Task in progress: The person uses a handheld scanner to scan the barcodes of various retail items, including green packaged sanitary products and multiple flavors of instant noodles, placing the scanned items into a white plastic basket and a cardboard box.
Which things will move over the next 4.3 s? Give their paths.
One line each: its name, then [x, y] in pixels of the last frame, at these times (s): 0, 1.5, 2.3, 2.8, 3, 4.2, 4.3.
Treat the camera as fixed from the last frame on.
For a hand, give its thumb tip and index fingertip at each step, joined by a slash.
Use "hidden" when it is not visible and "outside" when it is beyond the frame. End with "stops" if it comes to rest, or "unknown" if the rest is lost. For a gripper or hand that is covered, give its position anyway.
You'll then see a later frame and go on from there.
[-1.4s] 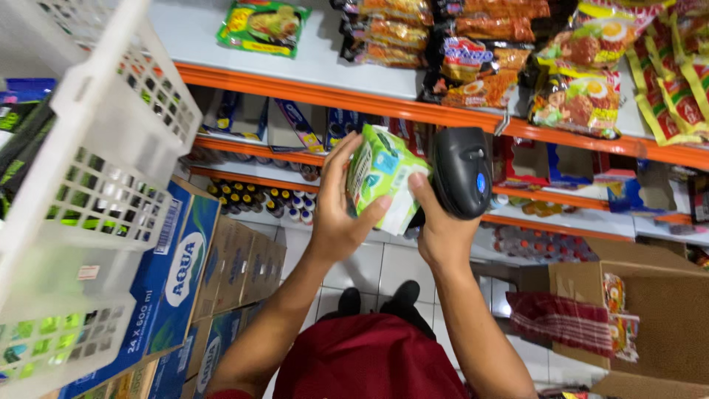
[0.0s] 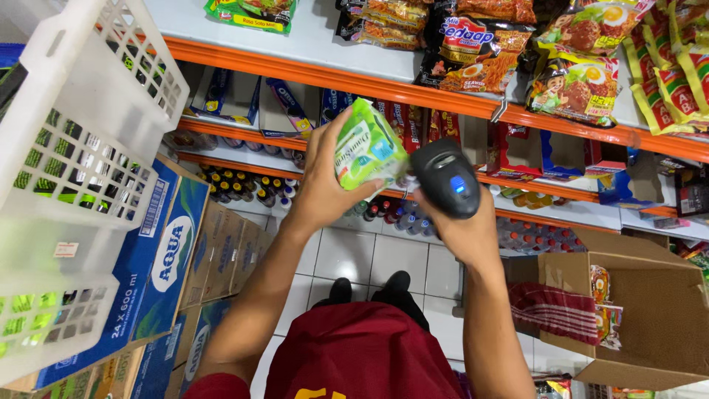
black handheld barcode scanner: [445, 180] [546, 144] outside outside outside outside outside
green Daun Sirih sanitary pad pack: [369, 150] [424, 128] outside outside outside hidden hidden
left hand: [380, 186]/[347, 110] [405, 164]/[380, 100] outside outside outside outside outside
right hand: [419, 200]/[428, 187] [491, 154]/[513, 127] outside outside outside outside outside

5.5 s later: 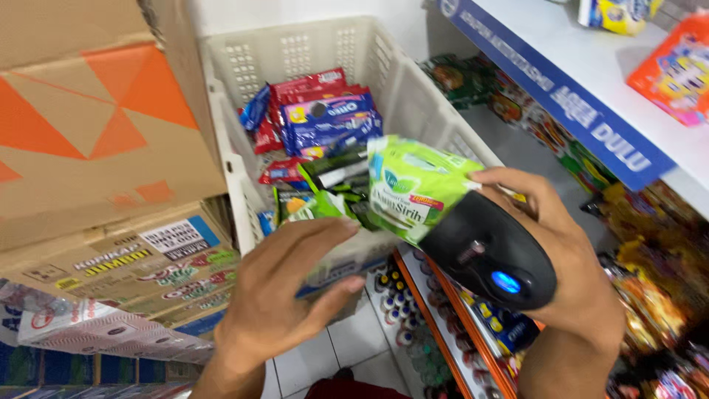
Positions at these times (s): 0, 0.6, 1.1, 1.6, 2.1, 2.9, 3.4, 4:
black handheld barcode scanner: [491, 253] outside outside outside outside outside outside outside
green Daun Sirih sanitary pad pack: [415, 188] [518, 375] outside [545, 395] outside outside outside outside
left hand: [358, 277]/[346, 222] [488, 370]/[471, 299] [529, 385]/[527, 334] [510, 383]/[520, 349] outside/[544, 379] [506, 391]/outside [504, 383]/[526, 371] [514, 392]/[531, 394]
right hand: [477, 264]/[475, 195] outside/[574, 375] outside outside outside outside outside outside

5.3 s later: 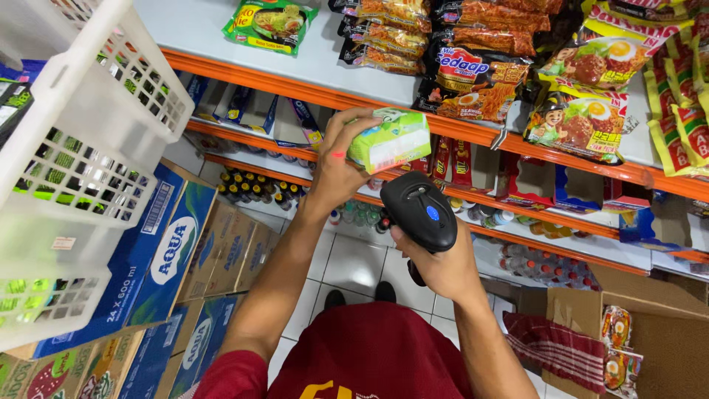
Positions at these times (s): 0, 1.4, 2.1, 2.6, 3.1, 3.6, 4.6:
black handheld barcode scanner: [419, 212] [533, 99] outside outside outside [104, 31] outside
green Daun Sirih sanitary pad pack: [390, 141] [441, 87] outside outside outside hidden hidden
left hand: [393, 162]/[378, 116] [444, 121]/[409, 28] outside outside outside [8, 221]/outside [42, 352]/outside
right hand: [394, 232]/[396, 221] [469, 130]/[498, 84] outside outside outside [151, 61]/outside outside

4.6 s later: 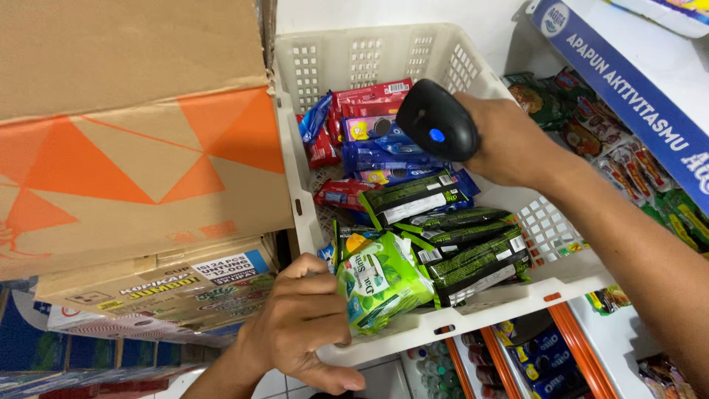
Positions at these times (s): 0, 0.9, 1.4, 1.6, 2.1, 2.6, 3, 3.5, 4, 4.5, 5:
black handheld barcode scanner: [436, 121] [506, 161] [527, 168] [549, 160] [555, 193] [613, 388] outside outside outside outside outside
white plastic basket: [415, 194] [407, 183] [409, 197] [408, 197] [395, 231] [416, 391] outside outside outside [355, 379] [352, 366]
left hand: [365, 391]/[324, 345] [318, 268]/[298, 220] [307, 308]/[276, 235] [315, 333]/[266, 241] [301, 263]/[277, 259] outside outside outside [328, 378]/[329, 364] [336, 354]/[339, 345] [345, 345]/[341, 332]
right hand: [449, 151]/[445, 119] [536, 190]/[527, 164] [535, 203]/[542, 175] [536, 180]/[561, 164] [528, 220]/[543, 212] outside/[581, 388] outside outside outside outside outside

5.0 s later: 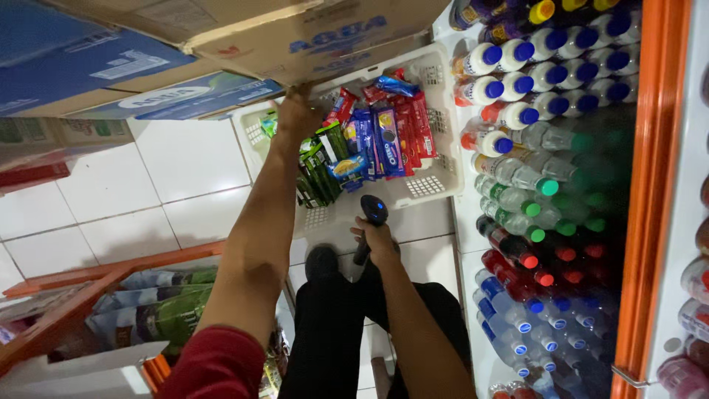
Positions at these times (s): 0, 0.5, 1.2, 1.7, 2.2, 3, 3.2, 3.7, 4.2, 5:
black handheld barcode scanner: [373, 211] [417, 258] outside outside outside outside outside outside outside outside
left hand: [327, 103]/[318, 75] [371, 212]/[376, 202] outside outside outside outside outside outside outside outside
right hand: [356, 219]/[359, 220] [393, 271]/[390, 269] outside outside outside outside outside outside outside outside

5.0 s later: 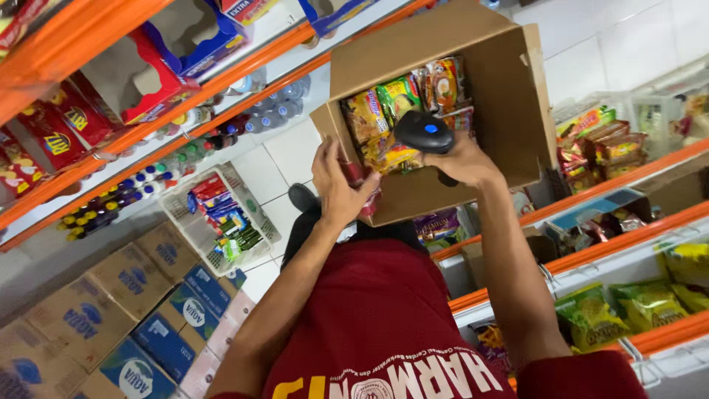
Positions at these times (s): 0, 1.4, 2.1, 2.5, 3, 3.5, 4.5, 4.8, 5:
black handheld barcode scanner: [423, 133] [223, 226] [197, 253] [193, 258] [187, 257] [176, 278] [189, 275] [197, 274] [202, 268]
open cardboard box of noodles: [438, 116] [321, 230] stops
yellow Sedaap noodle packet: [388, 152] [150, 228] [130, 228] [118, 234] [116, 230] [84, 213] [111, 225] [130, 246] [145, 263]
left hand: [377, 177]/[333, 139] [132, 273]/[119, 232] [116, 269]/[154, 245] [126, 277]/[133, 254] [129, 267]/[141, 244] [97, 258]/[99, 237] [116, 268]/[119, 246] [143, 280]/[99, 265] [137, 280]/[98, 294]
right hand: [422, 165]/[421, 150] [209, 247]/[211, 219] [175, 265]/[180, 243] [170, 267]/[175, 253] [167, 268]/[172, 257] [163, 291]/[167, 284] [173, 289]/[176, 277] [175, 286]/[183, 261] [182, 291]/[201, 245]

